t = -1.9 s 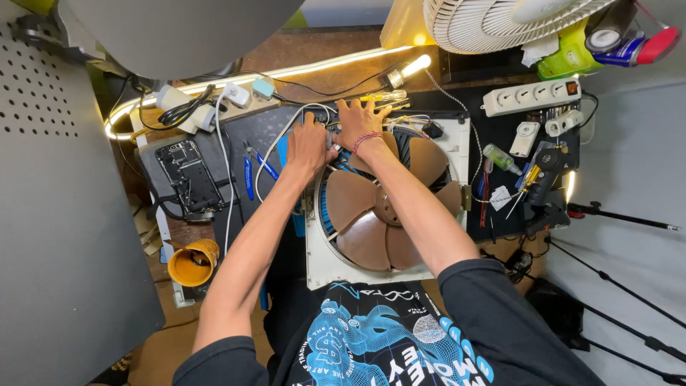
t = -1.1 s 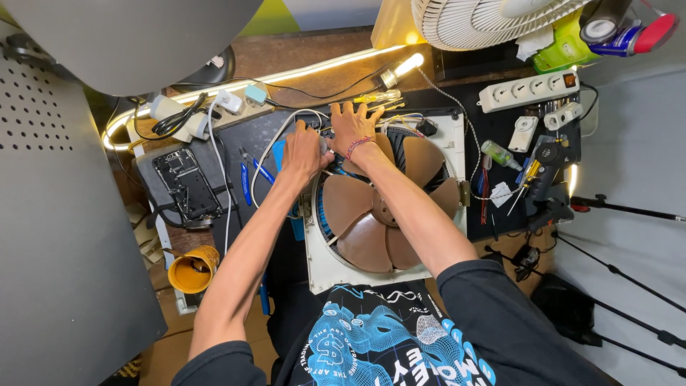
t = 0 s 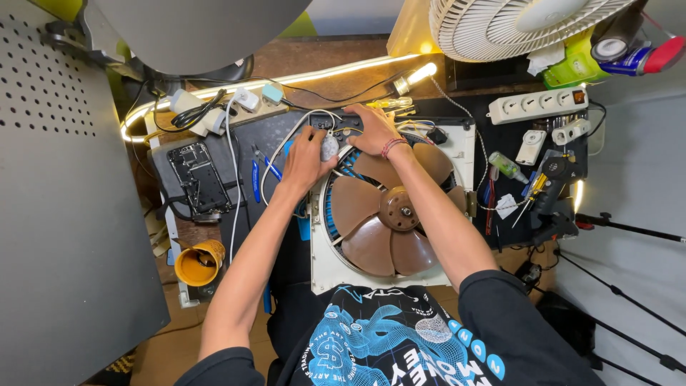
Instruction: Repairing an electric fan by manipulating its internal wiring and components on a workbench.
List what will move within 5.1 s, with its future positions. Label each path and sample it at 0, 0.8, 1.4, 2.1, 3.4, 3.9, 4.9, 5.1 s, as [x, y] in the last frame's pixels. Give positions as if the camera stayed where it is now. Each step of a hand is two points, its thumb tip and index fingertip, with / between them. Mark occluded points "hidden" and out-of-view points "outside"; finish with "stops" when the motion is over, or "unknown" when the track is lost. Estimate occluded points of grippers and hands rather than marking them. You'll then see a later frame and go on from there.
left hand: [334, 160]/[325, 135] [323, 164]/[324, 137] [316, 158]/[323, 132] [331, 161]/[323, 138] [333, 164]/[323, 142] [331, 165]/[322, 141] [327, 131]/[327, 119] [330, 125]/[330, 123]
right hand: [346, 141]/[345, 111] [350, 132]/[345, 113] [359, 135]/[353, 135] [359, 123]/[356, 123] [383, 128]/[382, 125] stops

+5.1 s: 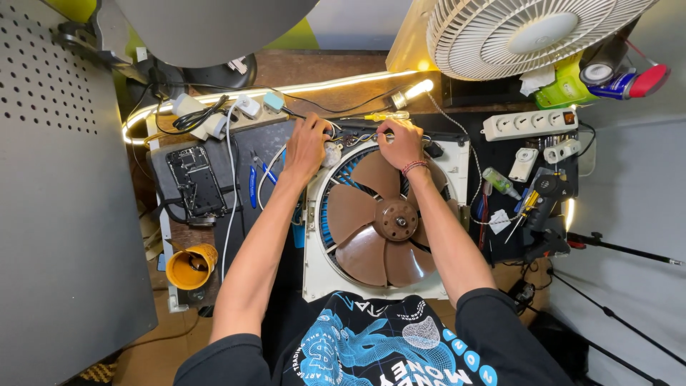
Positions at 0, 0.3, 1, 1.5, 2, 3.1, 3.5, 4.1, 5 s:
yellow-handled screwdriver: [382, 116] [382, 116] [378, 115] [369, 122] [367, 130] hidden hidden [338, 121] [340, 119]
left hand: [328, 132]/[329, 131] [317, 130]/[321, 120] [312, 163]/[312, 153] [325, 147]/[315, 131] [329, 143]/[333, 123] [325, 147]/[324, 127] [325, 149]/[325, 129] [345, 133]/[338, 120] [345, 134]/[345, 110]
right hand: [379, 137]/[379, 135] [378, 136]/[378, 133] [386, 124]/[383, 113] [382, 129]/[382, 122] [373, 134]/[375, 128] [330, 114]/[328, 114] [340, 119]/[343, 115] [345, 128]/[335, 115] [343, 122]/[345, 114]

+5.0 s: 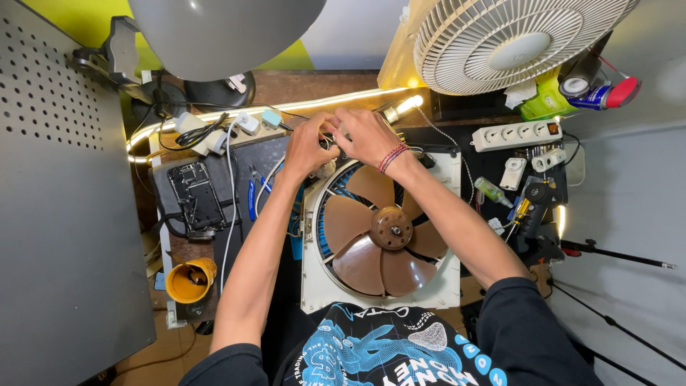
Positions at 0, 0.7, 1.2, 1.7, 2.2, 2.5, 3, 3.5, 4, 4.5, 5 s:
yellow-handled screwdriver: [334, 133] [360, 137] [374, 136] [395, 127] [347, 133] [333, 134] [330, 133] [329, 131] [328, 129] stops
left hand: [339, 148]/[339, 125] [332, 153]/[327, 146] [337, 146]/[330, 138] [354, 128]/[352, 129] [301, 142]/[306, 138] [304, 154]/[311, 150] stops
right hand: [337, 136]/[339, 128] [357, 138]/[358, 134] [374, 136]/[372, 132] [399, 129]/[400, 121] [343, 130]/[346, 128] [324, 134]/[328, 129] [320, 132]/[327, 130] [320, 130]/[326, 128] stops

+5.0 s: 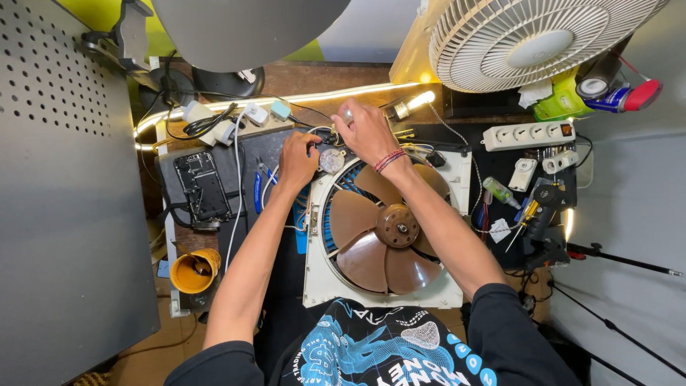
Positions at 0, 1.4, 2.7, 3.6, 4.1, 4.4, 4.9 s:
yellow-handled screwdriver: [343, 120] hidden [329, 126] [342, 120] [366, 121] [376, 123] [418, 119]
small black switch with wires: [318, 144] hidden [318, 135] [323, 133] [332, 135] [336, 133] hidden
left hand: [313, 149]/[319, 143] [330, 124]/[334, 129] [329, 135]/[326, 127] [329, 140]/[329, 121] [333, 141]/[329, 139] [332, 138]/[327, 136] [344, 124]/[334, 126]
right hand: [335, 121]/[341, 119] [327, 124]/[337, 113] [337, 131]/[328, 122] [340, 124]/[340, 120] [364, 126]/[364, 118] [382, 125]/[380, 120] [431, 121]/[432, 115]

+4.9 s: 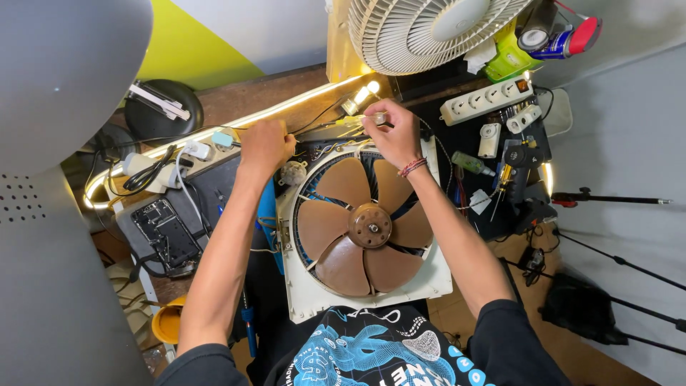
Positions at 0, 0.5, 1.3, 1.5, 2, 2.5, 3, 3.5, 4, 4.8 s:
yellow-handled screwdriver: [354, 121] [368, 127] [357, 131] [357, 131] [357, 131] [357, 131] [357, 131] [357, 131] [357, 131] hidden
small black switch with wires: hidden hidden [286, 149] [282, 146] [294, 184] [319, 238] [318, 242] [311, 232] [307, 234] [350, 284]
beige power cord: [263, 250] [263, 250] [263, 250] [263, 250] [236, 227] [240, 248] [243, 266] [244, 262] [241, 252] [287, 309]
left hand: [289, 140]/[280, 143] [293, 129]/[301, 123] [281, 146]/[281, 146] [280, 142]/[281, 141] [286, 184]/[288, 179] [310, 240]/[313, 234] [304, 253]/[310, 251] [309, 247]/[309, 244] [306, 242]/[303, 241] [332, 310]/[331, 312]
right hand: [365, 121]/[365, 115] [383, 132]/[383, 126] [333, 146]/[326, 144] [320, 150]/[311, 146] [324, 183]/[313, 177] [349, 234]/[341, 228] [331, 231]/[326, 214] [322, 236]/[310, 221] [313, 243]/[308, 223] [378, 291]/[349, 266]

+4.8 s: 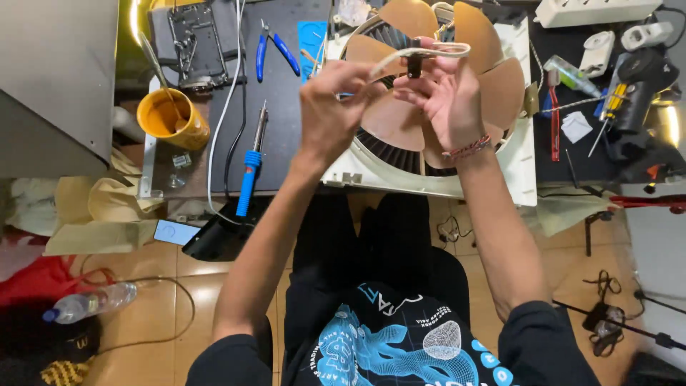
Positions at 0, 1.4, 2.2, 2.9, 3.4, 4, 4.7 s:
small black switch with wires: [414, 60] [413, 81] [401, 58] [390, 66] [371, 50] [362, 48] [362, 48]
beige power cord: [316, 61] [349, 42] [322, 71] [316, 51] [316, 51] [316, 51] [300, 40]
left hand: [379, 84]/[380, 73] [372, 107]/[387, 86] [337, 128]/[335, 130] [389, 84]/[390, 40] [357, 62]/[384, 27] [294, 14]/outside [284, 23]/[301, 19]
right hand: [460, 48]/[416, 41] [420, 90]/[416, 76] [419, 67]/[415, 49] [415, 72]/[412, 45] [424, 72]/[423, 64] [400, 28]/[397, 17] outside

